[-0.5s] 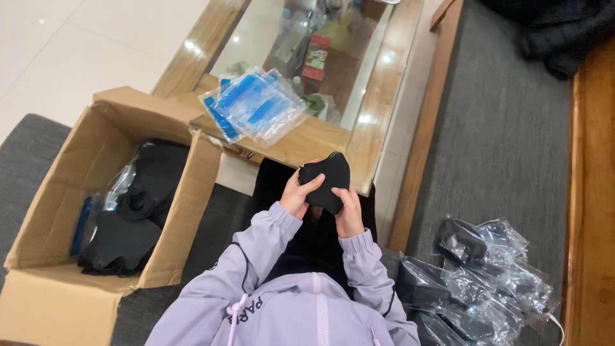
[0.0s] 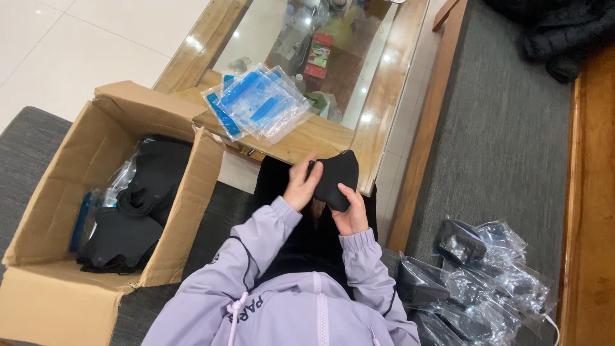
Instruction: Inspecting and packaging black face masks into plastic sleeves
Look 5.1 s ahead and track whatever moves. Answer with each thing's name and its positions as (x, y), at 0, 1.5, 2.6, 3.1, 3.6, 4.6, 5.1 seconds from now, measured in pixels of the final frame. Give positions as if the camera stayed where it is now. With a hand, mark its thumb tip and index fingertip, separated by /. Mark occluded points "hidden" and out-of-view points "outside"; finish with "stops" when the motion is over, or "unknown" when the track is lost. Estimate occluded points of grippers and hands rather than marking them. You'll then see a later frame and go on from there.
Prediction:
black face mask: (335, 179) (336, 157) (322, 156) (347, 155) (380, 160) (368, 159) (359, 160)
clear plastic sleeve with blue strip: hidden hidden (311, 145) (339, 128) (389, 141) (368, 137) (354, 137)
stack of clear and blue plastic sleeves: (265, 104) (297, 125) (303, 128) (298, 129) (307, 134) (290, 109) (271, 106)
left hand: (321, 163)/(317, 152) (303, 143)/(301, 145) (271, 135)/(273, 124) (294, 151)/(298, 136) (294, 146)/(294, 131) (272, 117)/(253, 95) (320, 146)/(271, 110)
right hand: (338, 183)/(342, 175) (340, 159)/(349, 153) (322, 151)/(330, 146) (353, 148)/(353, 150) (392, 158)/(385, 160) (379, 159)/(377, 155) (367, 161)/(373, 156)

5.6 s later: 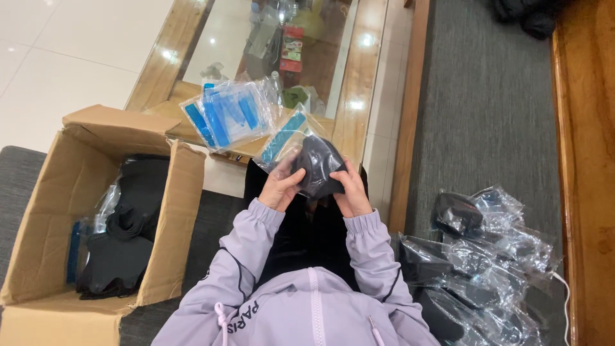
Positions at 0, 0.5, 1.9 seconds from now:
black face mask: (318, 166) (318, 170) (327, 147)
clear plastic sleeve with blue strip: (302, 152) (313, 165) (326, 145)
left hand: (305, 171)/(299, 149) (299, 189)/(304, 180) (317, 158)/(318, 132)
right hand: (327, 172)/(332, 157) (329, 172)/(334, 154) (325, 163)/(339, 127)

